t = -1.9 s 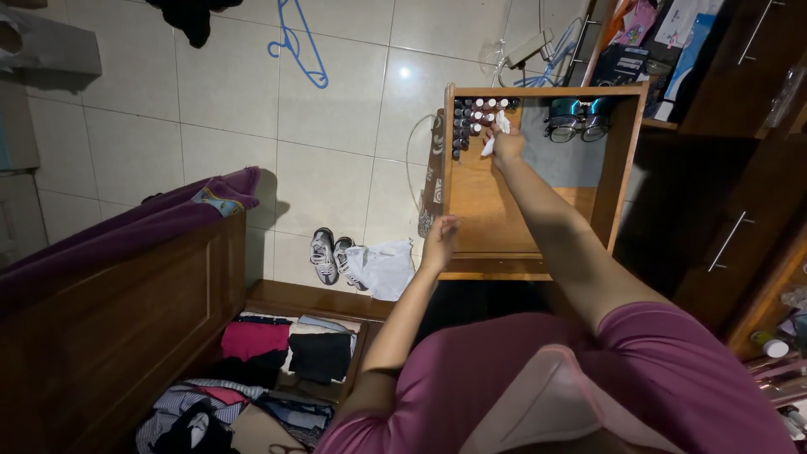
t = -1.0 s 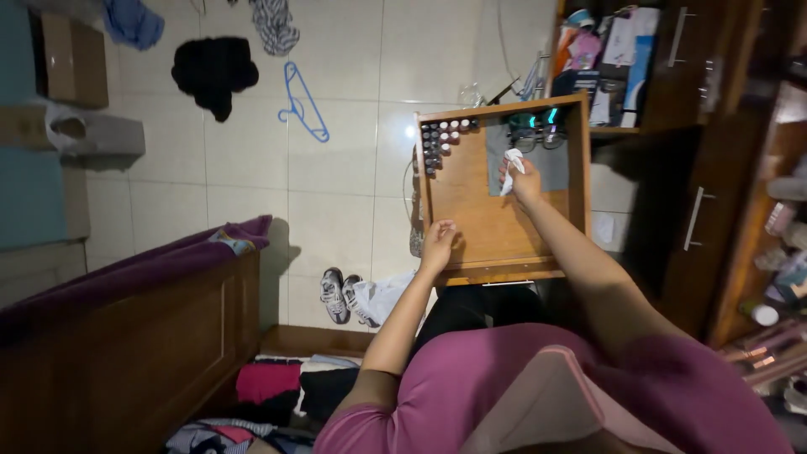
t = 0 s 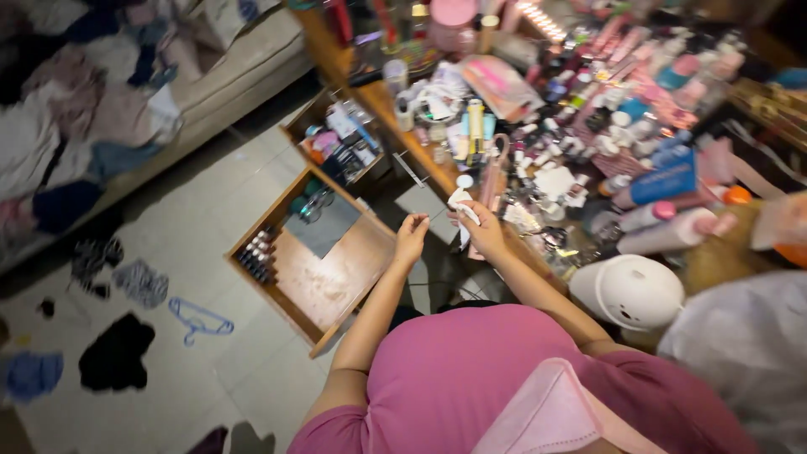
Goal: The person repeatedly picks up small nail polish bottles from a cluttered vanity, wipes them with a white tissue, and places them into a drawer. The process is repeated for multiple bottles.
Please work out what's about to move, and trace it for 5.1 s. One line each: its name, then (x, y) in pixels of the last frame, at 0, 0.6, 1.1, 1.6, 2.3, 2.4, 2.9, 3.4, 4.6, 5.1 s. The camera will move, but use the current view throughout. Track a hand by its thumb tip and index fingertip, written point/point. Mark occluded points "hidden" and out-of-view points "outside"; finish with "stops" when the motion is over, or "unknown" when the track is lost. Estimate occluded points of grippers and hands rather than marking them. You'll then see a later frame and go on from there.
white tissue: (463, 212) (571, 226) (594, 227) (595, 227) (452, 182) (418, 199) (364, 248) (380, 226) (356, 225) (349, 220)
pink nail polish bottle with black cap: hidden hidden hidden (562, 110) (436, 186) (409, 205) (348, 243) (368, 224) (363, 241) (341, 239)
left hand: (426, 220)/(427, 216) (548, 150)/(545, 147) (561, 121)/(563, 116) (565, 113)/(563, 105) (440, 195)/(436, 180) (413, 210)/(407, 195) (344, 243)/(342, 232) (367, 225)/(360, 213) (308, 222)/(361, 215) (295, 233)/(335, 217)
right hand: (461, 213)/(457, 205) (570, 227)/(571, 215) (591, 228)/(591, 219) (595, 225)/(594, 217) (445, 207)/(445, 182) (417, 221)/(414, 200) (354, 230)/(348, 243) (383, 204)/(376, 225) (360, 226)/(363, 231) (340, 228)/(344, 225)

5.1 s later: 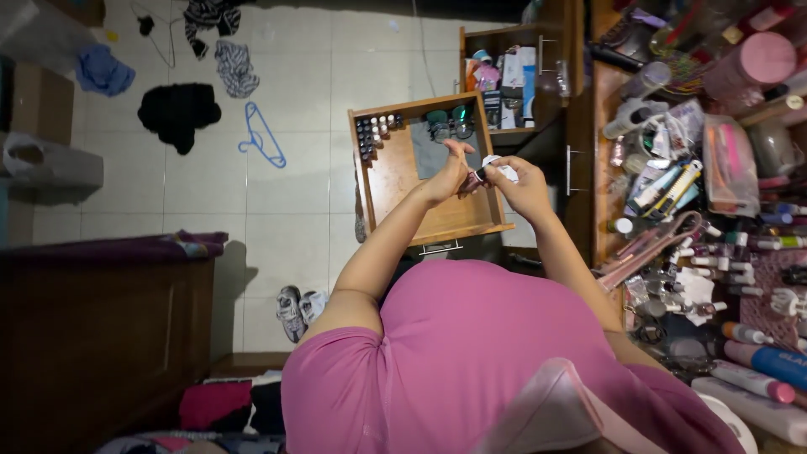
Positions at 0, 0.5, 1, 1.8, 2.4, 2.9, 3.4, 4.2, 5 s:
white tissue: (501, 169) (413, 155) (390, 160) (393, 164) (431, 174) (528, 196) (646, 254) (713, 364) (740, 375)
pink nail polish bottle with black cap: (475, 178) (407, 166) (391, 172) (389, 169) (375, 171) stops
mauve nail polish bottle with white cap: hidden hidden hidden hidden hidden hidden hidden (757, 297) (752, 250)
left hand: (444, 140)/(477, 153) (338, 179)/(356, 175) (325, 219)/(350, 214) (329, 225)/(354, 220) (361, 212)/(381, 213) (453, 198)/(464, 209) (572, 250)/(568, 257) (747, 304)/(761, 297) (759, 243)/(762, 249)
right hand: (489, 170)/(490, 169) (408, 164)/(410, 156) (386, 169)/(386, 163) (384, 161)/(389, 156) (427, 155)/(427, 160) (525, 193)/(527, 186) (645, 261)/(649, 249) (737, 369)/(735, 355) (767, 390)/(758, 363)

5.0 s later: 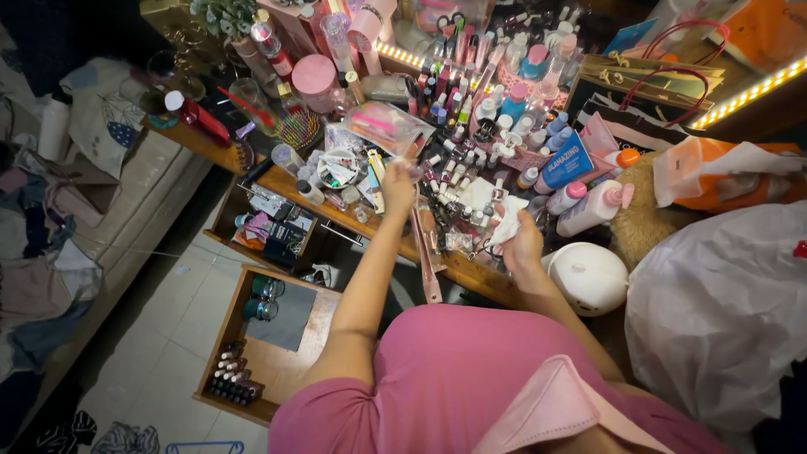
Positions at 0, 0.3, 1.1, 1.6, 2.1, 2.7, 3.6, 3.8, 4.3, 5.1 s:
white tissue: (508, 221) (480, 223) (380, 278) (387, 309) (384, 271) (371, 275) (268, 341) (280, 365) (256, 341) (253, 343)
mauve nail polish bottle with white cap: (409, 169) (386, 226) (369, 286) (384, 309) (374, 278) (356, 279) (249, 345) (255, 366) (229, 359) (231, 356)
left hand: (404, 164)/(412, 162) (374, 213)/(386, 213) (373, 271)/(382, 264) (385, 293)/(393, 275) (371, 254)/(380, 249) (345, 254)/(363, 254) (251, 330)/(267, 318) (252, 352)/(238, 349) (223, 359)/(209, 357) (220, 371)/(231, 359)
right hand: (523, 211)/(504, 203) (494, 215)/(487, 208) (373, 281)/(365, 275) (384, 287)/(393, 312) (390, 262)/(379, 252) (377, 280)/(368, 265) (264, 338)/(254, 329) (270, 357)/(258, 355) (249, 328)/(247, 333) (242, 347)/(242, 344)

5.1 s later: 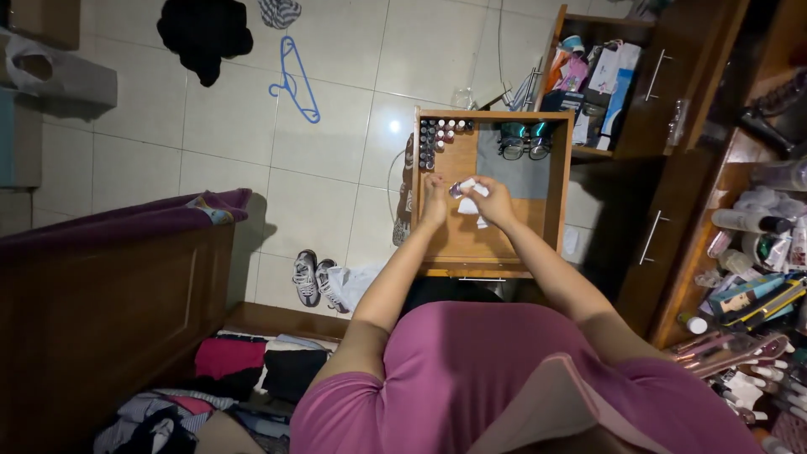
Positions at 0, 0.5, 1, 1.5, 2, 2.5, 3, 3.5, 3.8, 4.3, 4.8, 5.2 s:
white tissue: (473, 201) (459, 188) (457, 181) (454, 182) (468, 208) (510, 262) (611, 346) outside outside outside outside (683, 422)
mauve nail polish bottle with white cap: (458, 189) (459, 170) (455, 163) (452, 164) (435, 158) stops
dark nail polish bottle with white cap: hidden hidden hidden hidden hidden hidden hidden hidden outside outside outside (688, 396)
left hand: (432, 176)/(440, 172) (442, 176)/(439, 174) (448, 166)/(445, 164) (443, 169)/(443, 162) (432, 185)/(427, 176) (499, 226)/(501, 219) (625, 304)/(632, 300) (758, 444)/(776, 444) (766, 413)/(770, 411) (791, 448)/outside outside/(766, 450) (675, 388)/(692, 381)
right hand: (465, 190)/(465, 184) (456, 174)/(460, 165) (454, 170)/(461, 164) (449, 172)/(456, 164) (464, 192)/(472, 185) (517, 244)/(521, 234) (634, 344)/(643, 327) outside outside outside outside (705, 428)/(699, 414)

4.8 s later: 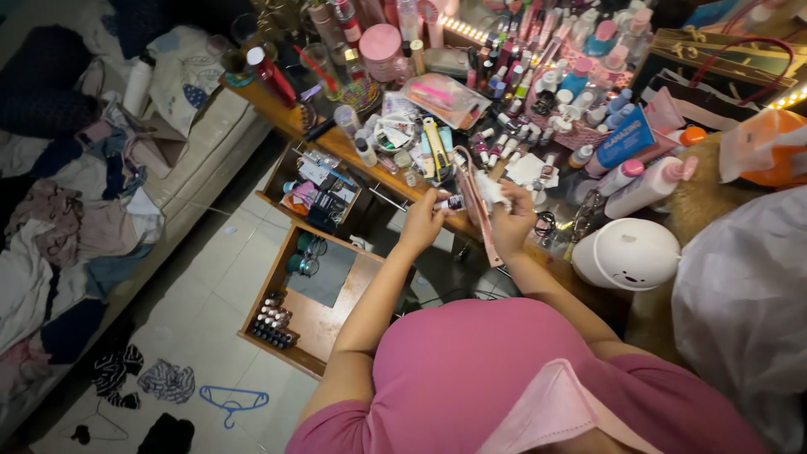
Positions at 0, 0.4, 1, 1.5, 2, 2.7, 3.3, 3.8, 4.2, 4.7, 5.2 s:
white tissue: (492, 193) (403, 243) (373, 253) (394, 252) (381, 225) (365, 227) (393, 244) (367, 248) (362, 246) (371, 252) (382, 233)
dark nail polish bottle with white cap: (448, 203) (394, 233) (365, 241) (379, 240) (378, 224) (363, 230) (380, 229) (355, 235) (344, 238) (355, 241) (364, 225)
left hand: (450, 210)/(445, 198) (399, 235)/(394, 224) (359, 233)/(358, 225) (369, 234)/(372, 230) (380, 220)/(375, 214) (366, 229)/(364, 221) (374, 220)/(376, 211) (345, 228)/(346, 215) (335, 237)/(332, 222) (345, 235)/(353, 228) (350, 229)/(352, 223)
right hand: (493, 194)/(503, 191) (406, 233)/(400, 232) (370, 232)/(360, 234) (388, 225)/(378, 236) (384, 237)/(379, 222) (371, 237)/(366, 226) (387, 224)/(376, 224) (356, 231)/(346, 228) (353, 227)/(341, 227) (363, 235)/(349, 232) (382, 215)/(369, 219)

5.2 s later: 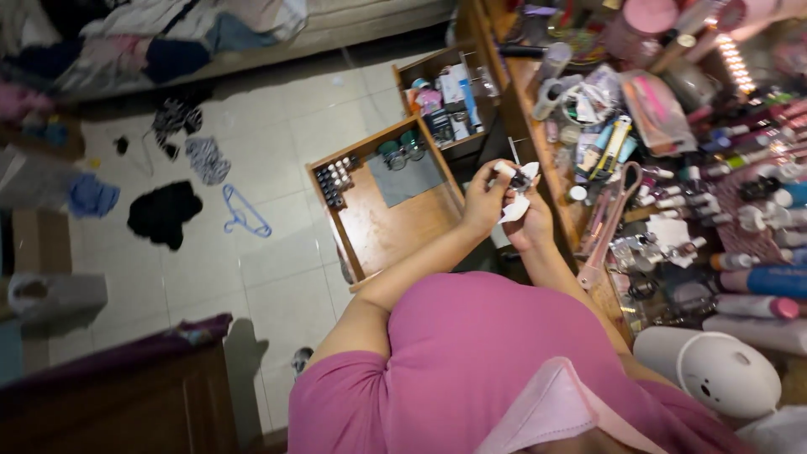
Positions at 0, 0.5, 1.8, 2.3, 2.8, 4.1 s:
white tissue: (518, 197) (532, 197) (515, 191) (409, 188) (386, 187) (392, 220)
dark nail polish bottle with white cap: (514, 178) (538, 186) (491, 191) (388, 183) (366, 181) (340, 183)
left hand: (508, 172)/(512, 169) (523, 178)/(529, 177) (494, 205)/(487, 181) (393, 221)/(375, 211) (355, 242)/(343, 239) (371, 237)/(362, 234)
right hand: (533, 182)/(517, 177) (554, 181)/(537, 177) (500, 190)/(504, 187) (403, 194)/(408, 186) (379, 190)/(386, 184) (385, 215)/(385, 214)

